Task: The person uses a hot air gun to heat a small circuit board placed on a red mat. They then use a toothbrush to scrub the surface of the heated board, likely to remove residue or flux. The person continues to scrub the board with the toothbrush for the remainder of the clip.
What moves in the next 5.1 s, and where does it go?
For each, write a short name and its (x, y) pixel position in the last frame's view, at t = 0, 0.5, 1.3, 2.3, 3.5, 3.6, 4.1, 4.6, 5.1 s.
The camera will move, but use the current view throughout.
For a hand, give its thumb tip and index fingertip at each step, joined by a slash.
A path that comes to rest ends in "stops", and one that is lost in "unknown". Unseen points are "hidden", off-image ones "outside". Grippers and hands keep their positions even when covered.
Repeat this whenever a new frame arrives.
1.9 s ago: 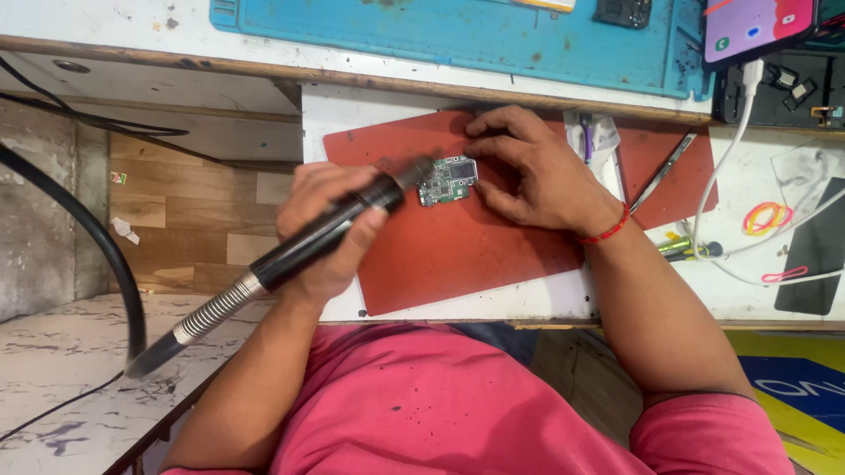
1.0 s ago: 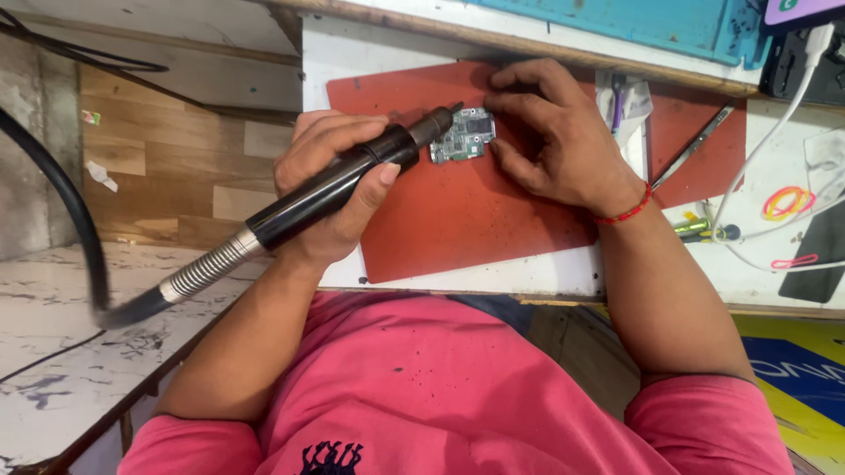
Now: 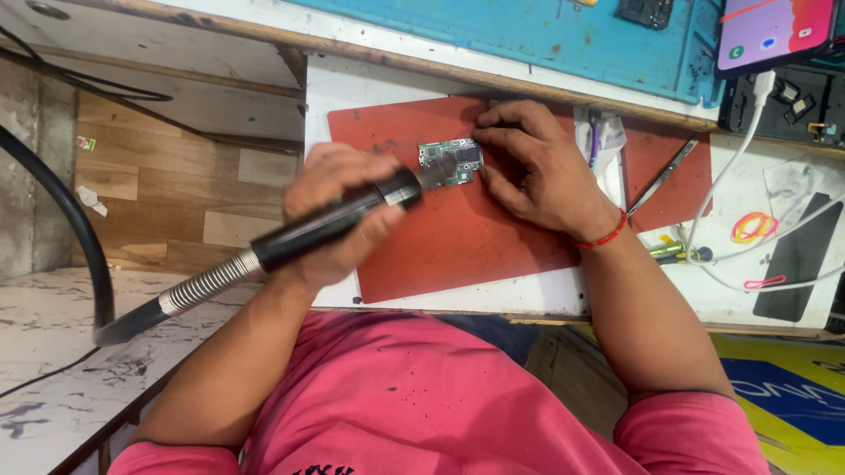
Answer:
black hot air gun: (323, 224) (331, 234) (329, 240) (322, 217) (321, 228) (323, 225) (312, 229) (299, 228) (315, 236)
left hand: (402, 214)/(388, 172) (405, 219)/(391, 177) (403, 221)/(388, 185) (395, 197)/(377, 163) (396, 213)/(386, 179) (400, 211)/(387, 177) (389, 209)/(381, 173) (371, 211)/(363, 174) (391, 222)/(379, 188)

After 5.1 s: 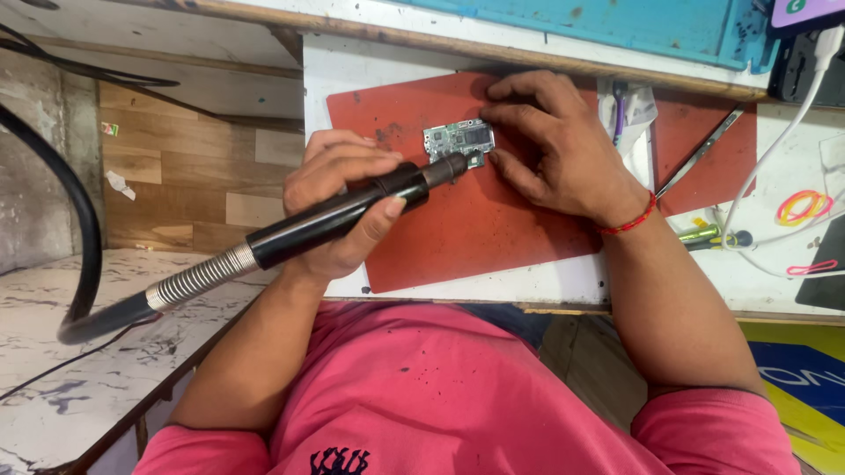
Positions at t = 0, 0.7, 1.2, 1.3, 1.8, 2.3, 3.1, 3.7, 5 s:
left hand: (402, 207)/(390, 171) (401, 205)/(391, 171) (392, 193)/(383, 164) stops

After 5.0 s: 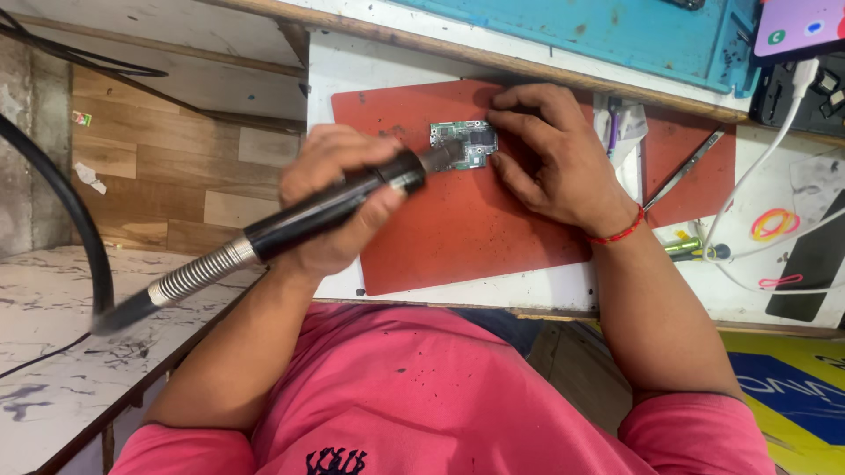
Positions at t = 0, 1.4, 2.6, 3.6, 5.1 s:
black hot air gun: (322, 211) (317, 191) (327, 204) (314, 207) (339, 206)
small green circuit board: (463, 144) (462, 151) (466, 153) (483, 144) (473, 148)
left hand: (402, 194)/(395, 155) (386, 162)/(371, 124) (399, 173)/(386, 143) (390, 176)/(376, 143) (416, 194)/(404, 155)

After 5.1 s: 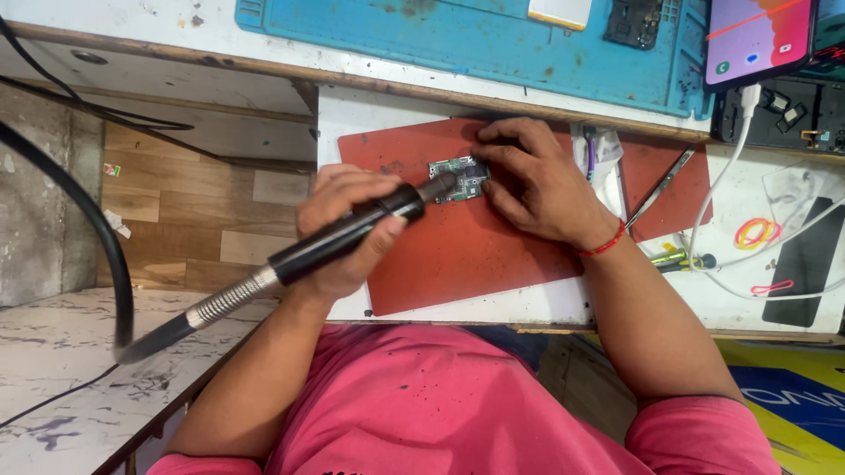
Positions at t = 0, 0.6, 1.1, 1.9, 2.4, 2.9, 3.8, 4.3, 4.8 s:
black hot air gun: (335, 239) (333, 246) (321, 243) (331, 253) (327, 253) (317, 242) (306, 255) (298, 243) (306, 250)
left hand: (405, 223)/(392, 189) (403, 230)/(392, 193) (390, 212)/(372, 178) (404, 241)/(394, 202) (394, 229)/(387, 197) (381, 216)/(369, 183) (375, 234)/(362, 196) (361, 207)/(348, 180) (380, 228)/(367, 192)

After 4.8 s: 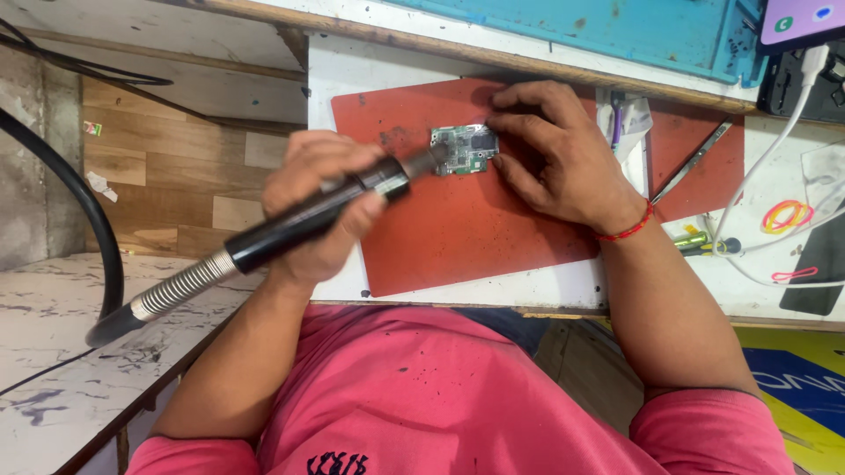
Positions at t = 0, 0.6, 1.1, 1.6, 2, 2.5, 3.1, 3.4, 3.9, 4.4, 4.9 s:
black hot air gun: (305, 222) (326, 222) (326, 225) (328, 223) (340, 232) (319, 229) (323, 227) (311, 217) (329, 232) stops
left hand: (386, 201)/(372, 161) (404, 208)/(389, 161) (412, 216)/(400, 174) (411, 205)/(392, 162) (422, 227)/(410, 181) (400, 212)/(390, 172) (393, 201)/(379, 164) (385, 191)/(371, 158) (410, 222)/(401, 177) stops
right hand: (502, 158)/(493, 122) (493, 164)/(487, 128) (493, 168)/(486, 130) (491, 169)/(484, 131) (492, 169)/(485, 132) (495, 167)/(491, 131) (494, 165)/(494, 126) (502, 160)/(502, 121) (497, 178)/(490, 127) stops

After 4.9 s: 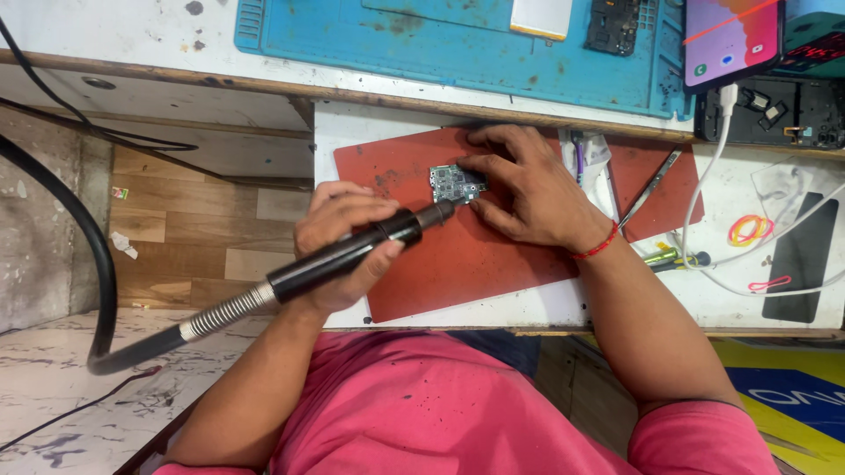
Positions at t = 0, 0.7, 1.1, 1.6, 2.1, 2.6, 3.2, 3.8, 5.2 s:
left hand: (398, 243)/(389, 213) (387, 234)/(376, 205) (390, 232)/(378, 203) (387, 230)/(377, 199) (392, 235)/(382, 205) (393, 237)/(386, 207) (406, 253)/(397, 220) (395, 236)/(378, 196) (397, 230)/(378, 191)

